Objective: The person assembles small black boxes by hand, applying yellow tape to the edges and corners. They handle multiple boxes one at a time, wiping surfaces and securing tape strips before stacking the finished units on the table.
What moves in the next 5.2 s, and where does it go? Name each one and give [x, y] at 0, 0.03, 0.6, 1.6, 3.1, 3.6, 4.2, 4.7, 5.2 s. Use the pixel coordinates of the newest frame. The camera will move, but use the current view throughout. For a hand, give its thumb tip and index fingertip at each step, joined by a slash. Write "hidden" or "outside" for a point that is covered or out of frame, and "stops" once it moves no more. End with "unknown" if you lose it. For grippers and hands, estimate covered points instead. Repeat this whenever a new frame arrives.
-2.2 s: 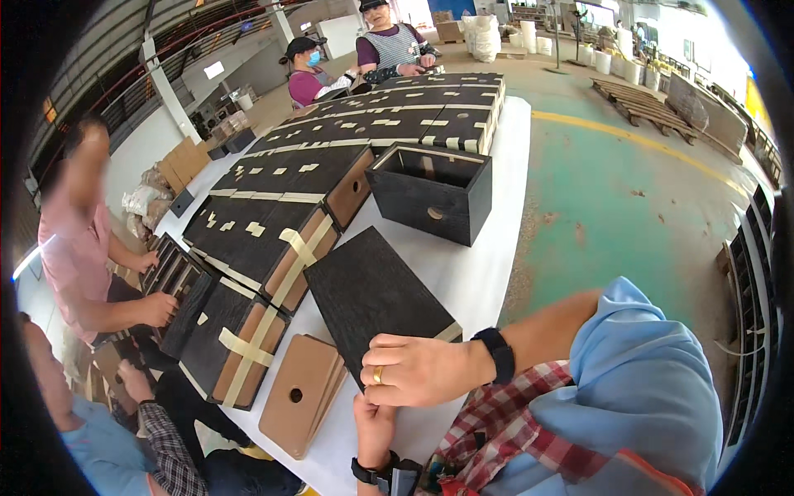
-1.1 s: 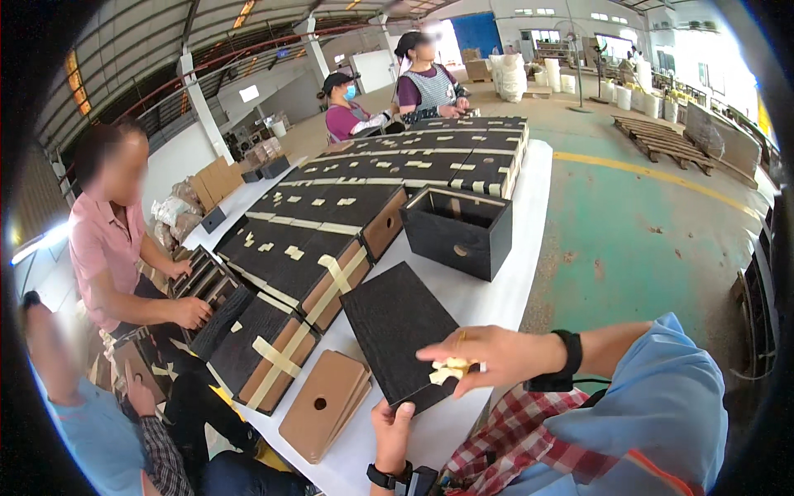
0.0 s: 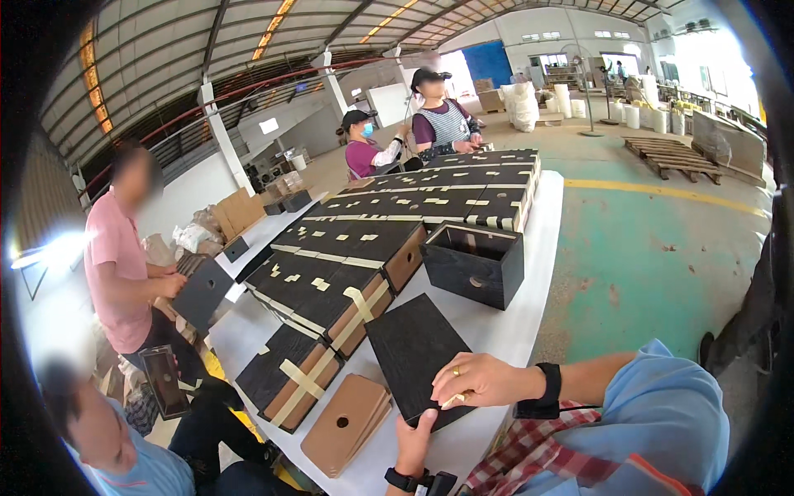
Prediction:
black wooden box with round hole: [419, 356] [420, 356] [419, 355] [421, 353] [426, 358] [427, 355] [436, 358] [421, 387] [428, 388]
crumpled wad of yellow tape: [452, 399] [452, 400] [452, 401] [450, 404] [472, 345] [499, 322] [579, 238] [521, 341] [489, 333]
left hand: [433, 406]/[431, 398] [431, 406]/[430, 399] [429, 405]/[427, 400] [432, 415]/[427, 403] [440, 419]/[431, 405] [447, 414]/[440, 403] [447, 419]/[431, 397] [343, 419]/[361, 392] [350, 426]/[369, 402]
right hand: [449, 407]/[443, 403] [449, 408]/[443, 404] [447, 408]/[441, 404] [444, 410]/[441, 405] [462, 353]/[460, 360] [486, 319]/[484, 325] [574, 227]/[566, 229] [508, 348]/[501, 341] [478, 346]/[463, 323]

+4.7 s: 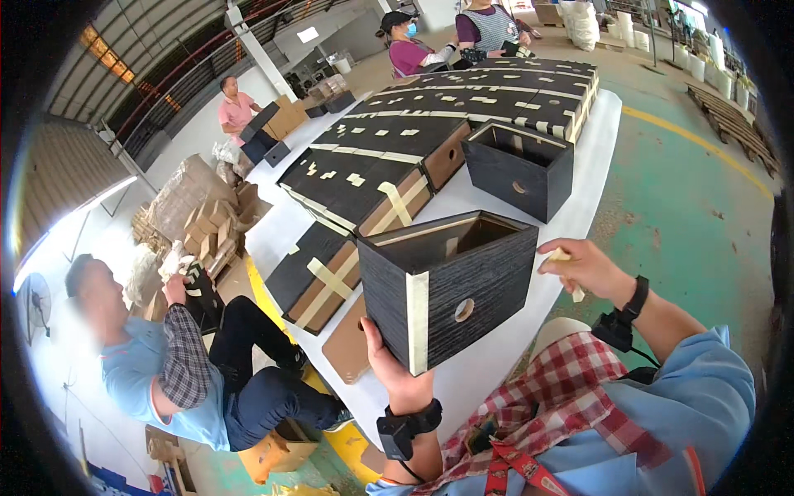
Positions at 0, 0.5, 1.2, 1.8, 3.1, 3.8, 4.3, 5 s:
black wooden box with round hole: [447, 289] [453, 291] [487, 290] [453, 263] [460, 254] [459, 259] [461, 251] [461, 251]
crumpled wad of yellow tape: [561, 258] [528, 241] [454, 243] [462, 287] [421, 326] [457, 251] [451, 250] [439, 311]
left hand: [363, 317]/[384, 289] [371, 325]/[393, 299] [443, 362]/[422, 338] [473, 316]/[470, 305] [456, 327]/[446, 308] [456, 322]/[463, 315] [447, 312]/[439, 297] [418, 303]/[418, 304]
right hand: [546, 263]/[540, 254] [514, 253]/[501, 224] [461, 274]/[454, 258] [444, 304]/[450, 288] [419, 332]/[416, 323] [444, 241]/[436, 248] [438, 257]/[433, 260] [428, 316]/[413, 308]

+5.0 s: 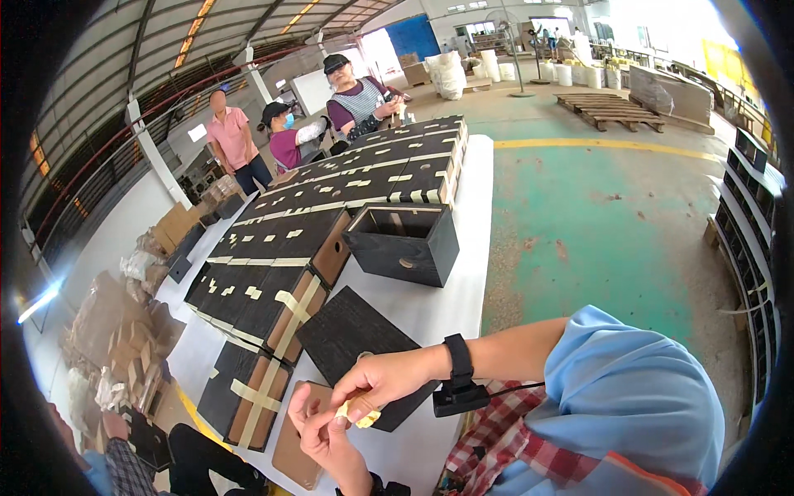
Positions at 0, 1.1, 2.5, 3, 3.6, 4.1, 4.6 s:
crumpled wad of yellow tape: [360, 414] [363, 411] [343, 401] [365, 389] [339, 382] hidden hidden
left hand: [338, 412]/[338, 413] [413, 407]/[400, 406] [396, 403]/[389, 401] [415, 385]/[402, 391] [396, 398]/[386, 388] [394, 399]/[384, 395] [388, 401]/[379, 396]
right hand: [350, 423]/[336, 417] [384, 411]/[374, 408] [366, 420]/[348, 407] [382, 396]/[369, 394] [369, 403]/[342, 390] [401, 426]/[390, 427] [360, 414]/[350, 404]

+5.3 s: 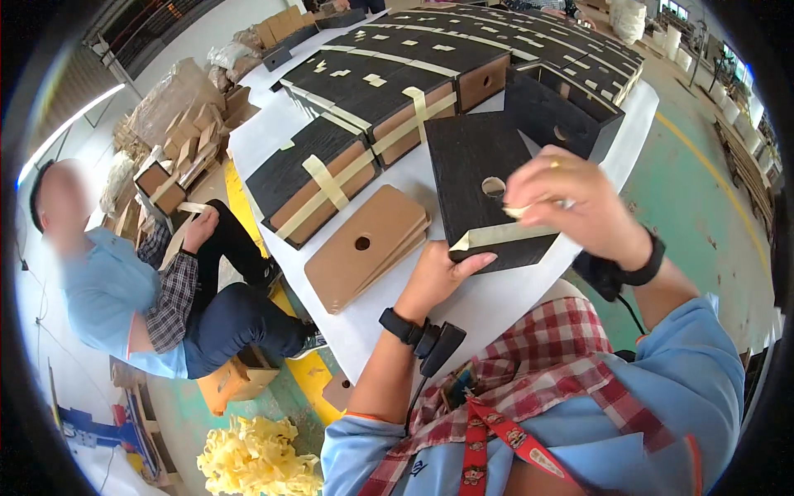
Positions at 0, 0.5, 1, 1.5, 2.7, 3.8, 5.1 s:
black wooden box with round hole: [488, 190] [489, 184] [503, 187] [479, 169] stops
crumpled wad of yellow tape: [517, 210] [463, 247] [721, 147] hidden hidden hidden hidden
open black wooden box: [562, 113] [562, 113] [562, 113] [562, 113] [562, 113] [562, 113] [525, 139]
left hand: [486, 264]/[481, 246] [492, 261]/[482, 255] [499, 253]/[494, 245] [497, 258]/[465, 215] unknown
right hand: [522, 221]/[523, 210] [477, 248]/[479, 243] [724, 145]/[712, 132] [486, 347]/[483, 344] unknown

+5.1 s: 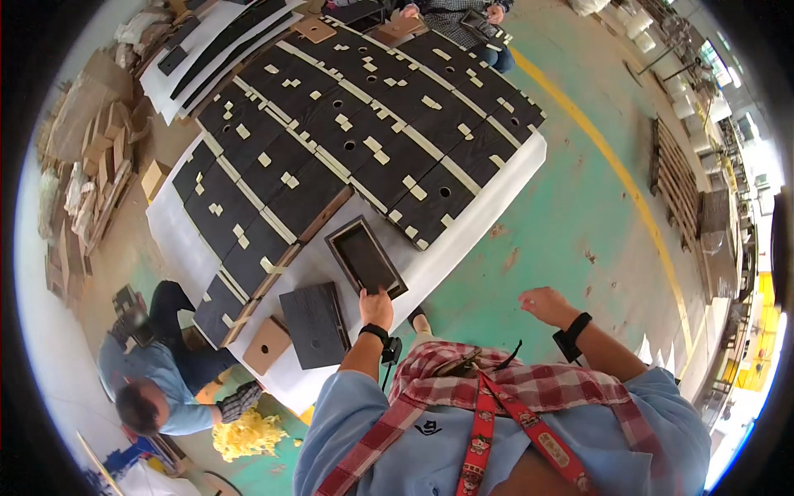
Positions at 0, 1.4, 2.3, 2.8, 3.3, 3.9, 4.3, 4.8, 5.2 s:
taped black box with brown lid: [431, 208] [436, 211] [395, 442] outside outside [300, 482] [290, 457] [288, 471] [278, 480]
taped black box with brown lid: [512, 115] [523, 103] [433, 348] outside outside [265, 451] [250, 424] [267, 435] [292, 442]
left hand: [383, 300]/[378, 289] [457, 234]/[452, 199] [401, 432]/[357, 452] outside outside [326, 487]/[290, 477] [314, 465]/[278, 449] [310, 477]/[279, 457] [290, 478]/[258, 469]
right hand: [523, 307]/[522, 302] [519, 138]/[506, 129] [450, 292]/[399, 260] [361, 493]/outside [345, 491]/[311, 495] [320, 423]/[299, 391] [298, 412]/[290, 381] [306, 409]/[295, 382] [322, 415]/[304, 387]

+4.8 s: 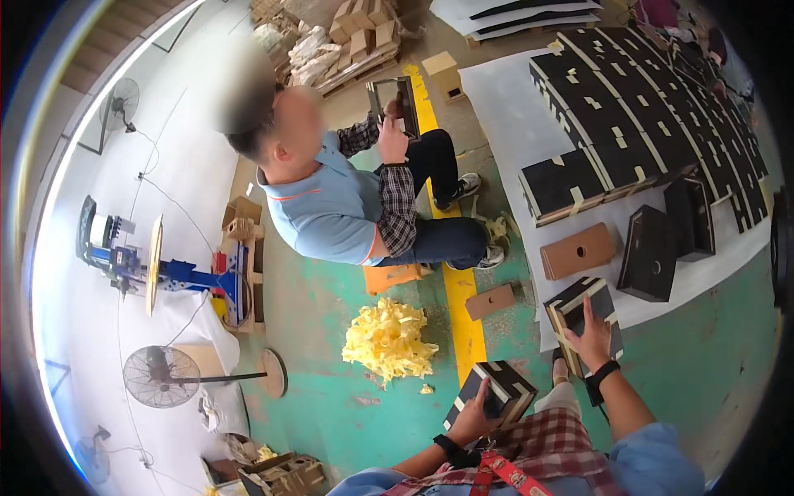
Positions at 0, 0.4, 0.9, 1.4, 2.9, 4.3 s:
taped black box with brown lid: [491, 399] [454, 404] [457, 435] outside outside outside
taped black box with brown lid: [584, 325] [589, 338] [592, 363] [489, 439] outside outside
left hand: [502, 420]/[482, 378] [467, 410]/[428, 380] [471, 447]/[419, 433] outside outside outside
right hand: [568, 334]/[589, 296] [573, 351]/[587, 308] [579, 396]/[557, 369] [497, 478]/[460, 471] outside outside

